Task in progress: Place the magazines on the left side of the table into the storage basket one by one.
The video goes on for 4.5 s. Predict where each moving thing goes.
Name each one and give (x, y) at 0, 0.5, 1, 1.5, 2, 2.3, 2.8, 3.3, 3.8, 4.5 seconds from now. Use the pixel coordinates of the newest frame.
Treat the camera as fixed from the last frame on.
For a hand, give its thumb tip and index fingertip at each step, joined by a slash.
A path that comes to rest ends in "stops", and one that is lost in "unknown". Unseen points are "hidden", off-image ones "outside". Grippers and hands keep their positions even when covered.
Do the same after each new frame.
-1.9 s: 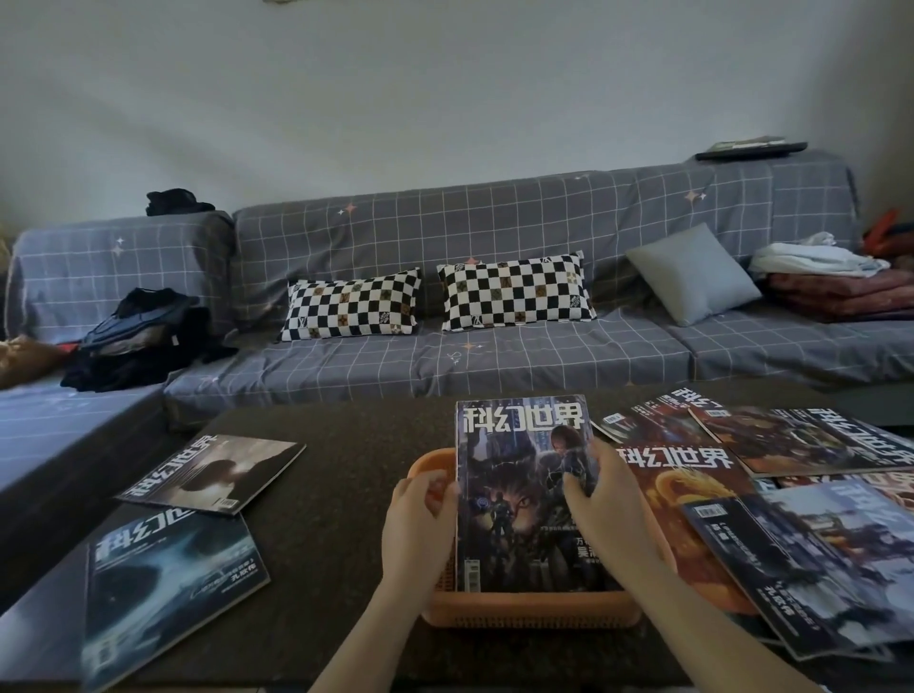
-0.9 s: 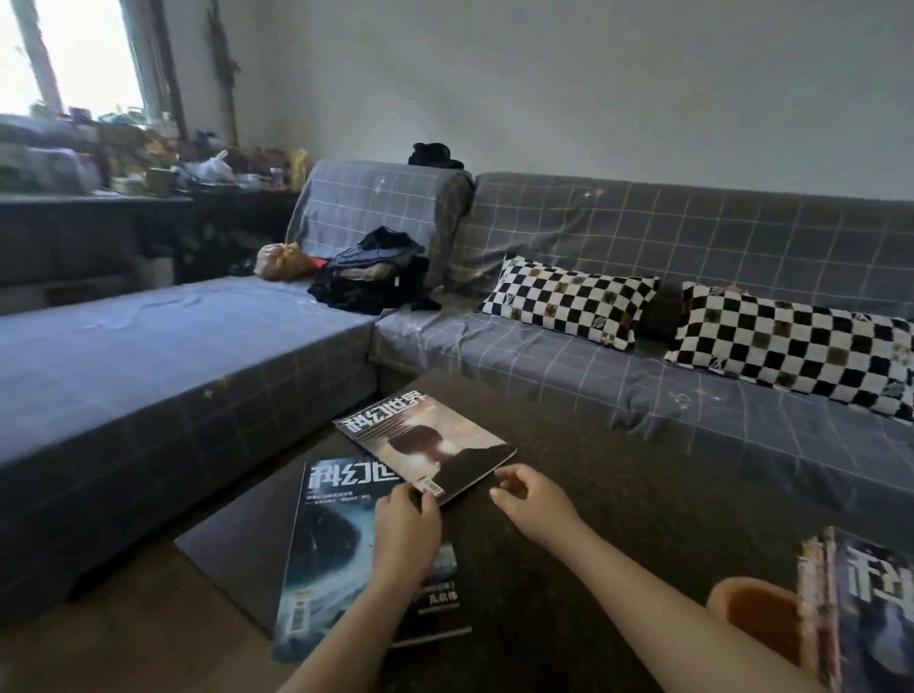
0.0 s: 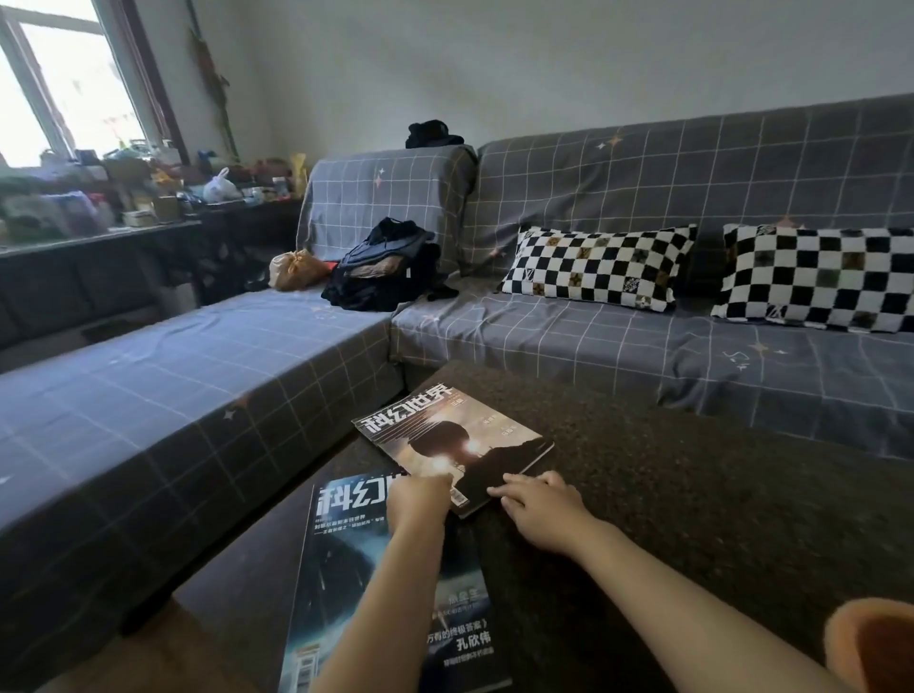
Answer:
brown magazine with sunset silhouette: (453, 444) (467, 441) (510, 495) outside hidden hidden outside outside hidden hidden
left hand: (447, 475)/(434, 491) (458, 491)/(450, 484) (402, 605)/(407, 580) outside/(681, 657) outside outside outside outside outside (511, 685)/(510, 649)
right hand: (501, 492)/(483, 483) (501, 493)/(500, 491) (560, 524)/(621, 435) outside outside outside outside outside outside outside

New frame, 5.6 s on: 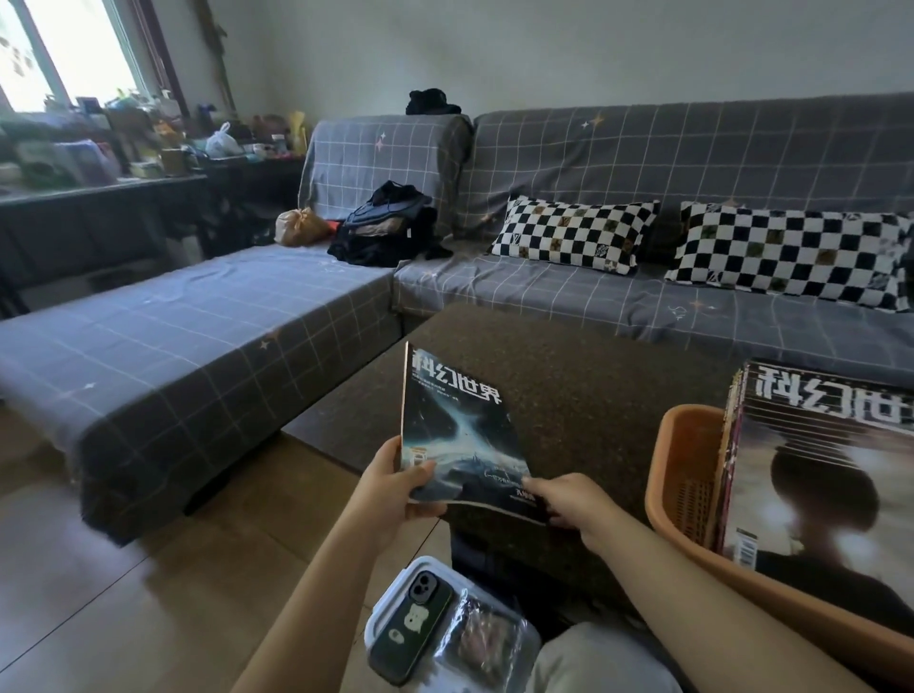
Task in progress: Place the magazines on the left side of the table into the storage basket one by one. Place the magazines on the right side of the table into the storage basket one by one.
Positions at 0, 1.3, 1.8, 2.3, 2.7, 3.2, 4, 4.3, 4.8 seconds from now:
dark blue magazine with space glow: (464, 434) (913, 497) (881, 499) (867, 501) (864, 504) (858, 502) (829, 495) stops
left hand: (435, 466)/(430, 443) (809, 529)/(781, 482) (785, 514)/(753, 470) (760, 496)/(735, 466) (785, 487)/(780, 469) (814, 503)/(761, 451) outside outside outside
right hand: (523, 478)/(537, 490) outside outside outside outside outside outside outside outside

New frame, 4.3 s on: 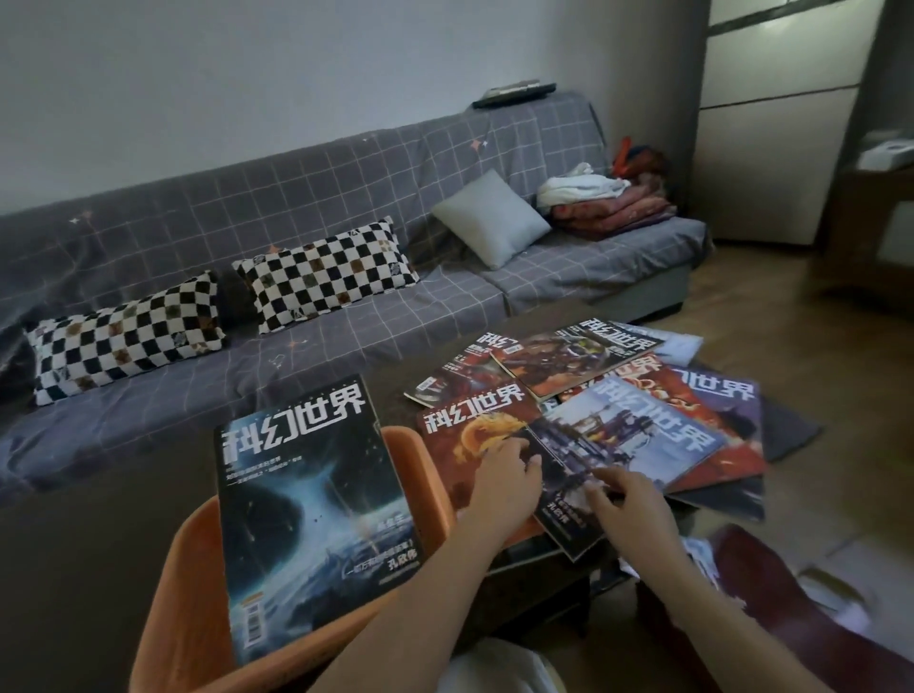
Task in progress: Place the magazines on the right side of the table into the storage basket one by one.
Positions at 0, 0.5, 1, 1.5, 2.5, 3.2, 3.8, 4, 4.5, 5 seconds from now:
lavender magazine with futuristic city: (617, 453) (622, 470) (604, 465) (389, 435) (337, 496) (329, 495) (316, 505) stops
orange magazine with golden dragon: (483, 443) (483, 443) (483, 443) (483, 443) (483, 443) (483, 443) (483, 443) (510, 456) (518, 458) (571, 430)
left hand: (539, 451)/(527, 436) (570, 454)/(526, 424) (533, 444)/(518, 435) (297, 472)/(290, 459) (241, 540)/(236, 516) (325, 513)/(300, 483) (532, 473)/(502, 441) (525, 488)/(484, 452) (519, 490)/(484, 462) (543, 478)/(505, 438)
right hand: (587, 481)/(592, 467) (625, 498)/(652, 479) (652, 502)/(673, 475) (441, 448)/(452, 402) (390, 493)/(396, 477) (419, 477)/(423, 453) (564, 472)/(568, 460) (558, 469)/(562, 462) (543, 436)/(562, 442) (620, 415)/(621, 410)

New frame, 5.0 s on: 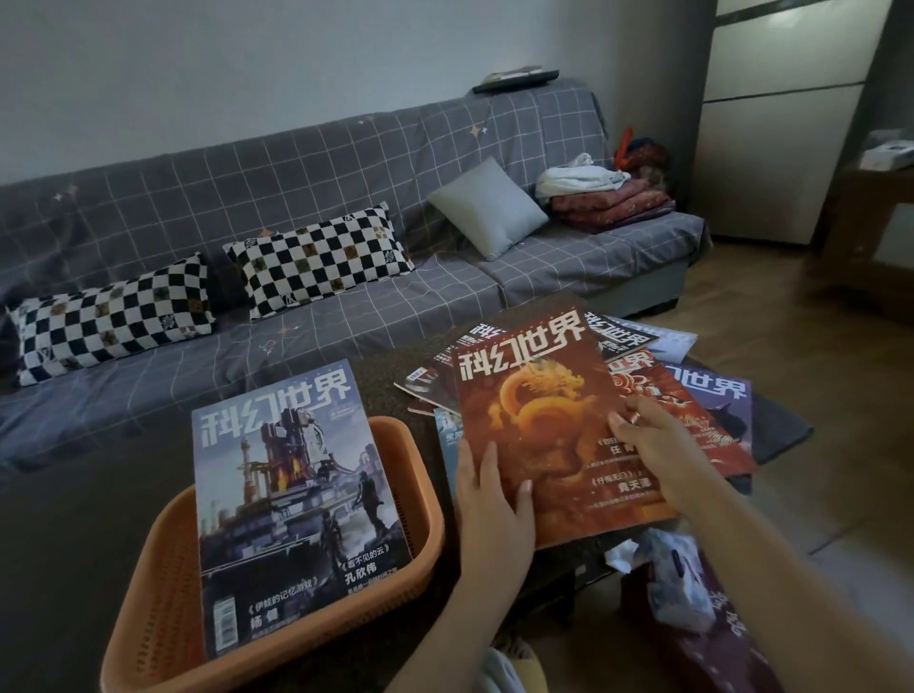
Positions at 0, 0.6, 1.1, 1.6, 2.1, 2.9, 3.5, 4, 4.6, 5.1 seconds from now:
orange magazine with golden dragon: (557, 426) (421, 464) (258, 500) (275, 502) (289, 499) (294, 493) stops
red magazine with ornate lion: (678, 407) (678, 407) (678, 407) (678, 407) (678, 407) (678, 407) (640, 423) (630, 444) (575, 458) (349, 450)
left hand: (528, 475)/(489, 432) (361, 466)/(339, 436) (229, 512)/(211, 481) (223, 528)/(192, 504) (219, 522)/(202, 500) (501, 459)/(497, 435) (595, 453)/(574, 450) (586, 468)/(576, 468) (495, 499)/(494, 487) (268, 522)/(258, 491)
right hand: (608, 410)/(609, 405) (509, 418)/(507, 404) (362, 443)/(359, 426) (372, 468)/(386, 432) (368, 466)/(376, 445) (575, 454)/(575, 442) (666, 449)/(714, 426) (684, 464)/(715, 473) (646, 514)/(660, 498) (412, 464)/(433, 443)

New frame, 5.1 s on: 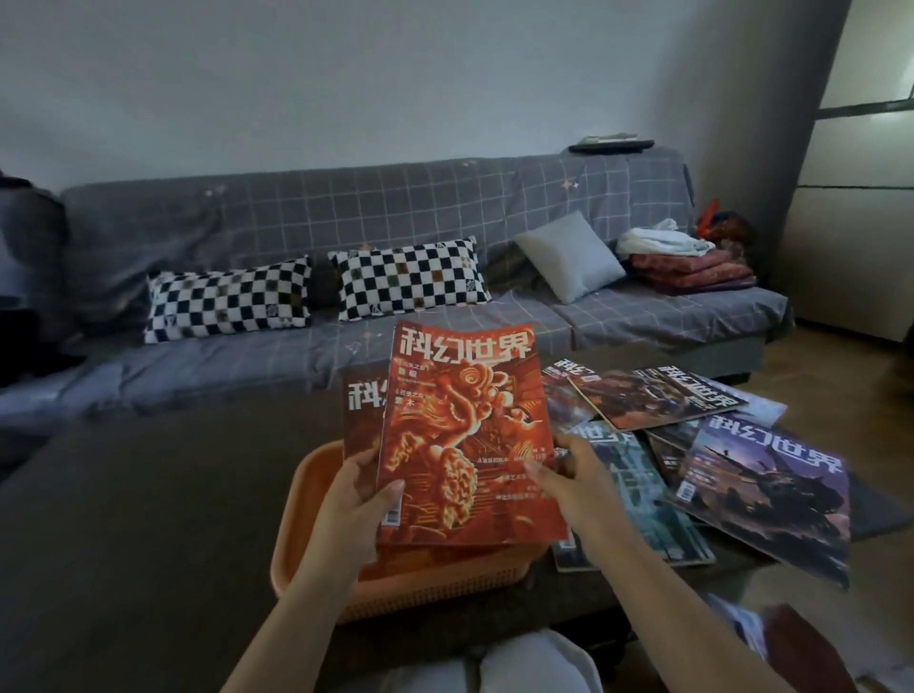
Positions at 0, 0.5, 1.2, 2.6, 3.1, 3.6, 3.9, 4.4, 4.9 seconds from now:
red magazine with ornate lion: (468, 434) (420, 460) (416, 463) (411, 461) (411, 461) (411, 461) (411, 461) (411, 461) hidden
teal magazine with robot and silhouettes: (631, 493) (631, 493) (631, 493) (607, 498) (649, 581) (700, 597) (611, 532) (429, 458) (414, 458)
left hand: (407, 478)/(395, 453) (361, 503)/(333, 472) (357, 496)/(329, 473) (584, 517)/(552, 487) (604, 598)/(584, 579) (629, 601)/(614, 575) (544, 544)/(539, 521) (381, 489)/(376, 466) (369, 502)/(332, 465)
right hand: (528, 454)/(544, 440) (477, 474)/(491, 444) (472, 477)/(480, 462) (676, 537)/(680, 552) (744, 622)/(726, 596) (834, 688)/(787, 639) (727, 602)/(691, 561) (497, 486)/(499, 471) (479, 490)/(487, 462)

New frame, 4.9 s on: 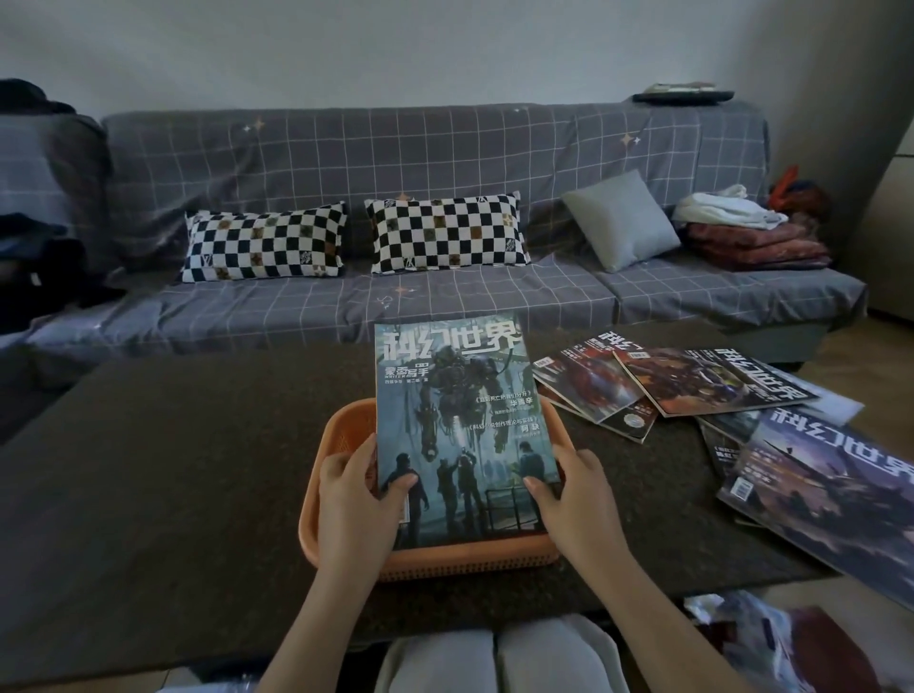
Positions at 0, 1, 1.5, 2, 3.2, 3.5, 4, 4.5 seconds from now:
teal magazine with robot and silhouettes: (460, 429) (459, 436) (461, 435) (446, 385) (443, 403) (444, 402) (428, 400) (428, 400)
left hand: (409, 468)/(372, 426) (415, 432)/(405, 436) (410, 430)/(404, 423) (397, 405)/(376, 355) (413, 389)/(370, 359) (407, 394)/(345, 352) (443, 433)/(440, 434) (661, 459)/(664, 458)
right hand: (526, 470)/(536, 440) (486, 413)/(485, 424) (495, 408)/(496, 400) (490, 388)/(495, 357) (464, 405)/(490, 361) (474, 400)/(523, 349) (513, 447)/(532, 403) (686, 473)/(694, 446)

